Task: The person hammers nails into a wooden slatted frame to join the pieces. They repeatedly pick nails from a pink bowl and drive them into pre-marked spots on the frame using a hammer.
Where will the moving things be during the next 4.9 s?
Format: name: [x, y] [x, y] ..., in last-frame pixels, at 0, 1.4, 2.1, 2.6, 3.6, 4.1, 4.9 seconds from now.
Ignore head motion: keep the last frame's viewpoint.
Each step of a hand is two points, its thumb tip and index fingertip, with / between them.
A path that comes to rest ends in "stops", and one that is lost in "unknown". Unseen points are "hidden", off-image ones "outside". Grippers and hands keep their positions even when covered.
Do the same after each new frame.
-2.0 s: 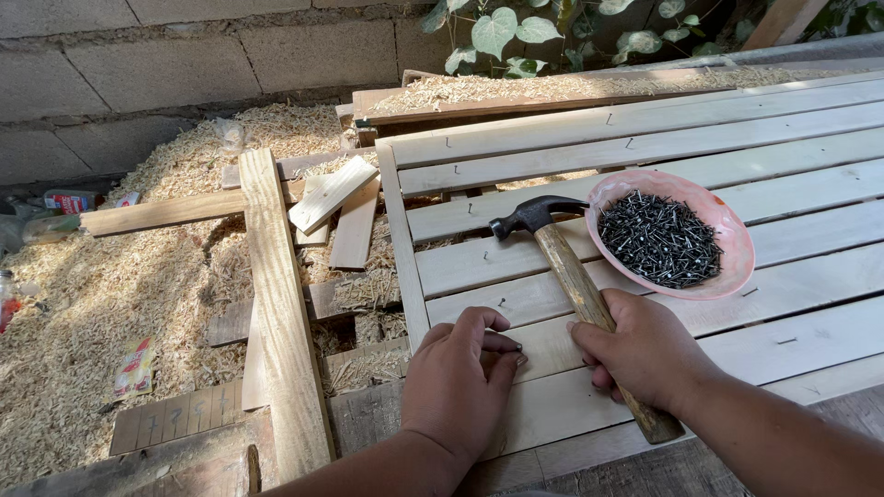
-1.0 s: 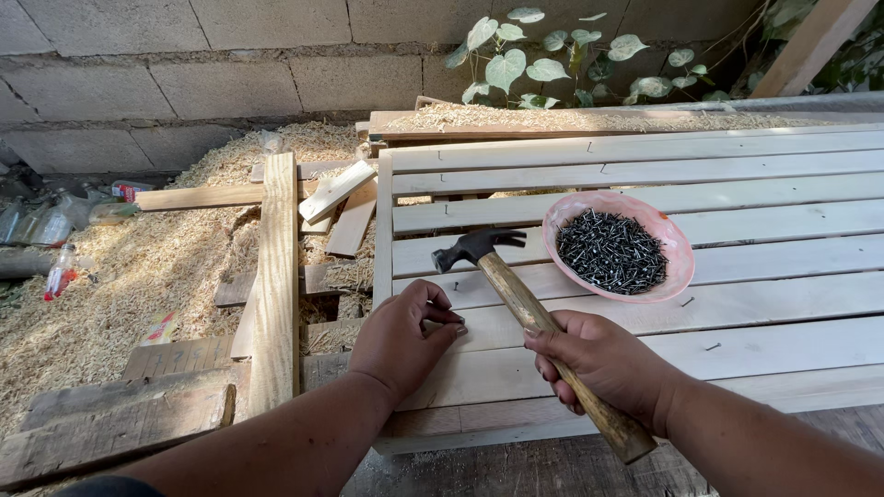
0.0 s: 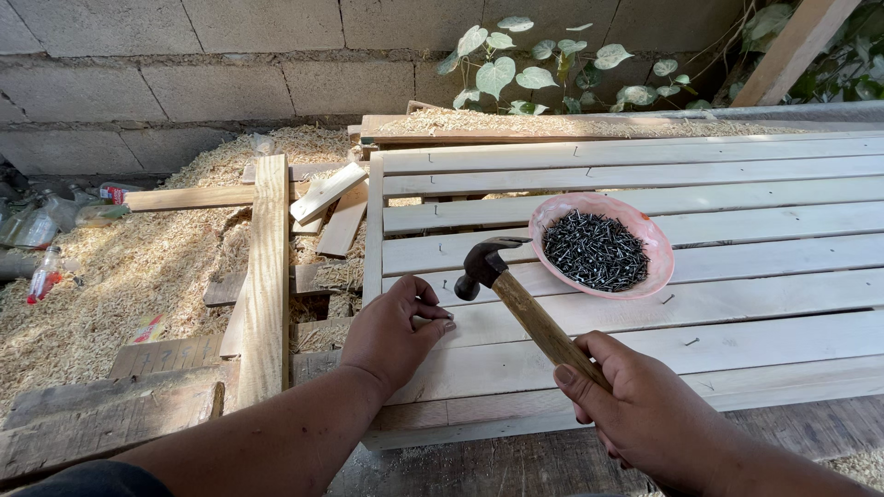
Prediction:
claw hammer with wooden handle: [544, 331] [527, 327] [529, 319] [521, 356] [727, 281] stops
small dark nail: hidden hidden hidden hidden hidden [580, 250] [564, 213]
left hand: [446, 325]/[431, 308] [427, 325]/[403, 270] [410, 324]/[368, 321] [406, 326]/[366, 326] [572, 263]/[570, 244] [583, 258]/[576, 250] [576, 225]/[570, 213]
right hand: [551, 368]/[565, 377] [545, 375]/[568, 385] [538, 364]/[566, 373] [537, 393]/[560, 400] [701, 293]/[704, 316] [705, 290]/[713, 318] [699, 294]/[708, 322]

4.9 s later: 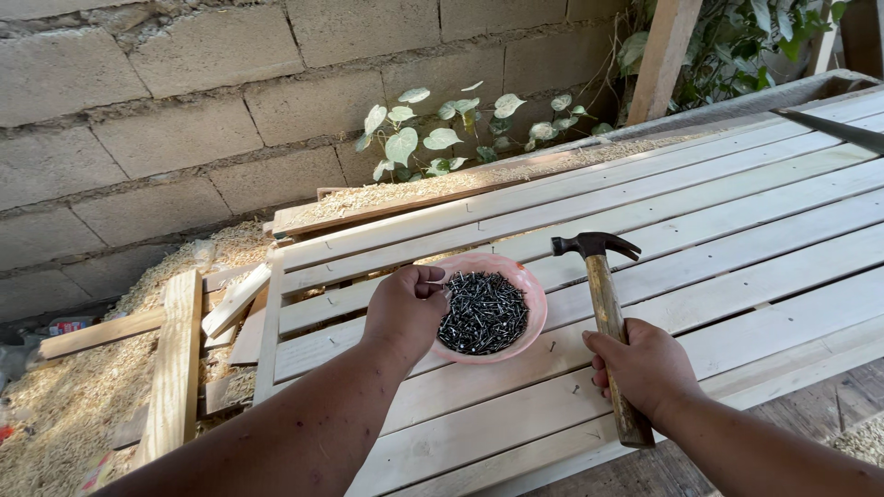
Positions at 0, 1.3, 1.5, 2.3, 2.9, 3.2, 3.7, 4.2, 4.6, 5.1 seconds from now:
claw hammer with wooden handle: [608, 318] [428, 422] [440, 418] [450, 426] [454, 432] [454, 431] [452, 437] [423, 471] [413, 494] [419, 469]
small dark nail: [437, 283] [286, 447] [297, 446] [314, 475] [311, 483] stops
left hand: [448, 294]/[444, 281] [309, 440]/[310, 436] [318, 444]/[316, 437] [331, 471]/[326, 444] [334, 472]/[329, 464] [331, 473]/[315, 446] stops
right hand: [586, 336]/[602, 362] [424, 479]/[453, 480] [434, 467]/[458, 471] [441, 464]/[467, 470] [443, 465]/[468, 473] [444, 464]/[468, 472] [442, 475]/[464, 474] outside outside outside

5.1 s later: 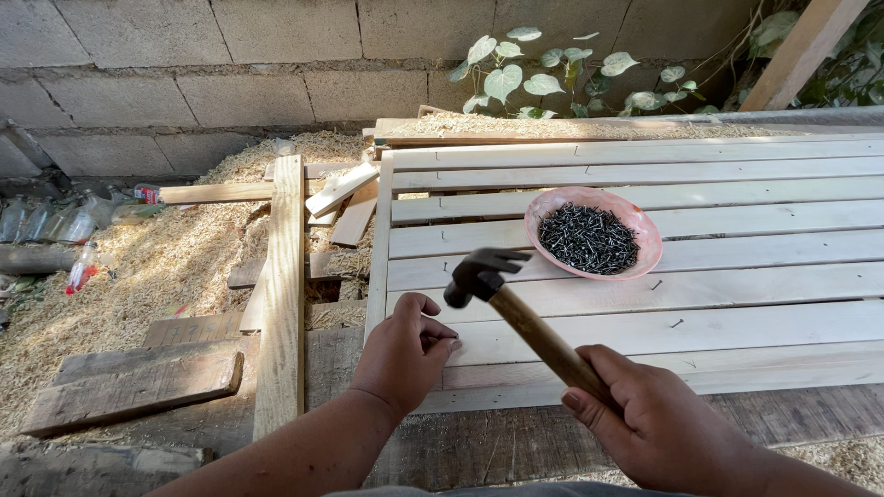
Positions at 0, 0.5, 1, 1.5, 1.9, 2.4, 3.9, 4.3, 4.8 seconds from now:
claw hammer with wooden handle: [547, 348] [547, 338] [547, 336] [538, 354] [543, 344] [628, 260] [771, 243] [582, 194] [507, 186]
pink bowl of nails: [593, 233] [593, 233] [593, 233] [593, 233] [593, 233] [587, 240] [698, 227] [695, 238] [695, 238]
left hand: [452, 341]/[435, 317] [421, 347]/[372, 299] [419, 339]/[382, 332] [418, 337]/[387, 333] [416, 338]/[382, 330] [418, 347]/[375, 328] [398, 284]/[370, 314] [398, 186]/[369, 199] [405, 151]/[386, 165]
right hand: [562, 400]/[577, 402] [577, 403]/[589, 403] [566, 394]/[583, 397] [555, 401]/[573, 405] [552, 384]/[576, 400] [585, 286]/[609, 293] [727, 238]/[749, 271] [555, 195]/[565, 212] [487, 192]/[497, 209]

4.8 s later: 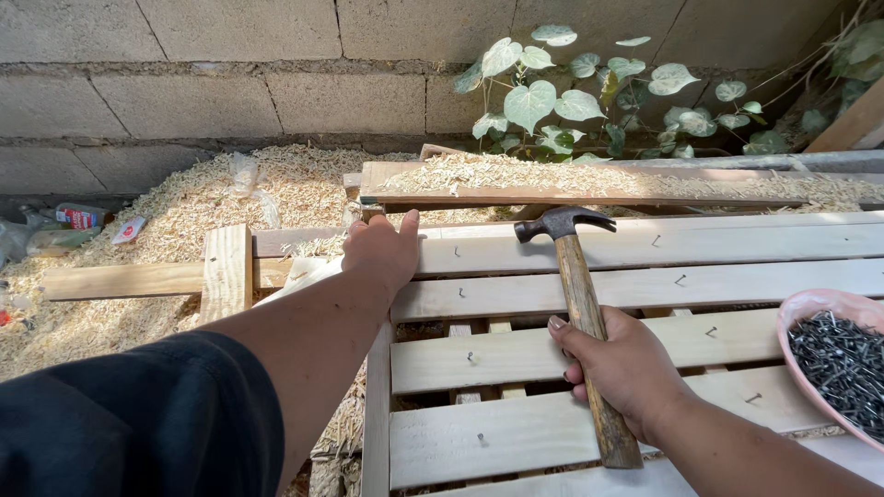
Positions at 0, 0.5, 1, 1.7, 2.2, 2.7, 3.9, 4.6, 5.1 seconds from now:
claw hammer with wooden handle: [583, 311] [583, 316] [577, 313] [550, 313] [562, 308] [563, 309] [558, 306] [562, 253] [532, 308]
left hand: [411, 215]/[382, 228] [413, 222]/[389, 233] [407, 211]/[396, 235] [410, 212]/[396, 241] [427, 213]/[402, 245] [436, 213]/[411, 243] [434, 214]/[417, 250] [428, 212]/[415, 244] [432, 208]/[418, 236]
right hand: [549, 319]/[563, 344] [552, 341]/[574, 361] [567, 327]/[563, 347] [541, 316]/[569, 353] [550, 295]/[553, 336] [550, 293]/[550, 334] [547, 303]/[563, 348] [550, 269]/[559, 299] [532, 322]/[561, 353]

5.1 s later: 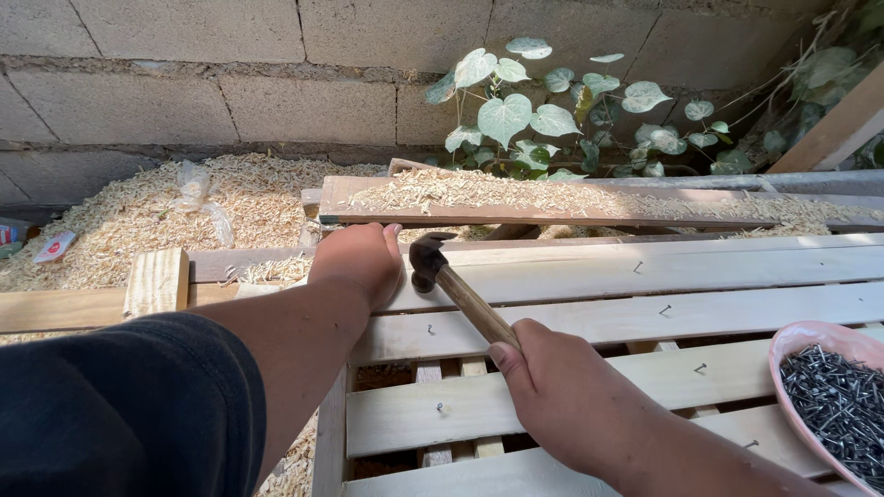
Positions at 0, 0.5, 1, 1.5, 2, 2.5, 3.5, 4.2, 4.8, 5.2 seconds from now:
claw hammer with wooden handle: [497, 331] [507, 296] [526, 278] [545, 346] stops
left hand: [394, 225]/[380, 254] [391, 227]/[380, 257] [390, 226]/[378, 259] [377, 220]/[372, 247] [371, 273]/[327, 293] [375, 279]/[326, 292] [392, 275]/[328, 307] [388, 332]/[371, 320] stops
right hand: [497, 347]/[528, 378] [508, 315]/[537, 355] [520, 302]/[532, 333] [541, 345]/[527, 387] [542, 329]/[526, 363] stops

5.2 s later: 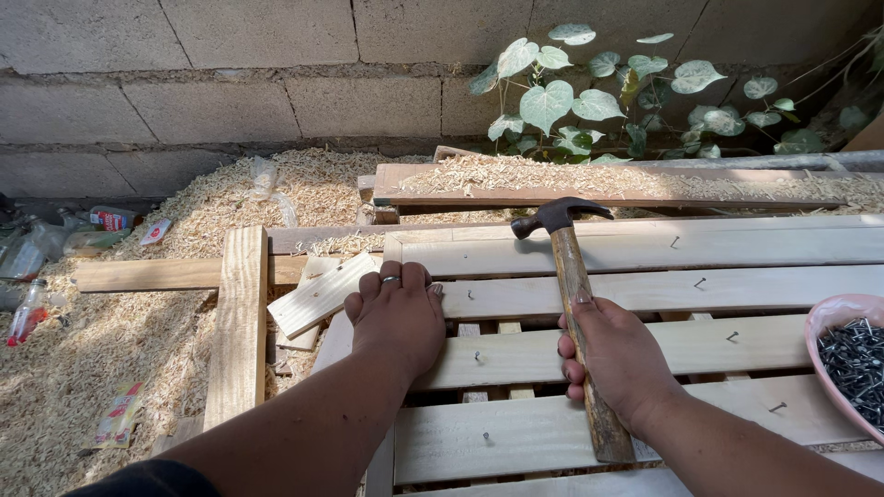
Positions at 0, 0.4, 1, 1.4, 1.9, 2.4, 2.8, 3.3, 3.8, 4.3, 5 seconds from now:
claw hammer with wooden handle: [579, 306] [578, 307] [566, 311] [568, 325] [547, 348] [576, 340] [586, 332] [583, 336] [573, 336] [568, 342] [566, 344]
left hand: [432, 296]/[416, 287] [434, 285]/[383, 252] [422, 296]/[399, 293] [421, 294]/[402, 295] [423, 295]/[399, 294] [427, 300]/[380, 286] [455, 344]/[400, 301] [453, 380]/[424, 330] [451, 374]/[425, 325] [451, 374]/[422, 320] [451, 367]/[418, 318]
right hand: [575, 291]/[561, 328] [574, 293]/[561, 330] [554, 304]/[555, 341] [546, 330]/[565, 348] [538, 358]/[571, 385] [570, 330]/[559, 370] [572, 325]/[566, 357] [568, 326]/[565, 360] [558, 328]/[558, 361] [553, 335]/[553, 371] [555, 337]/[558, 375]

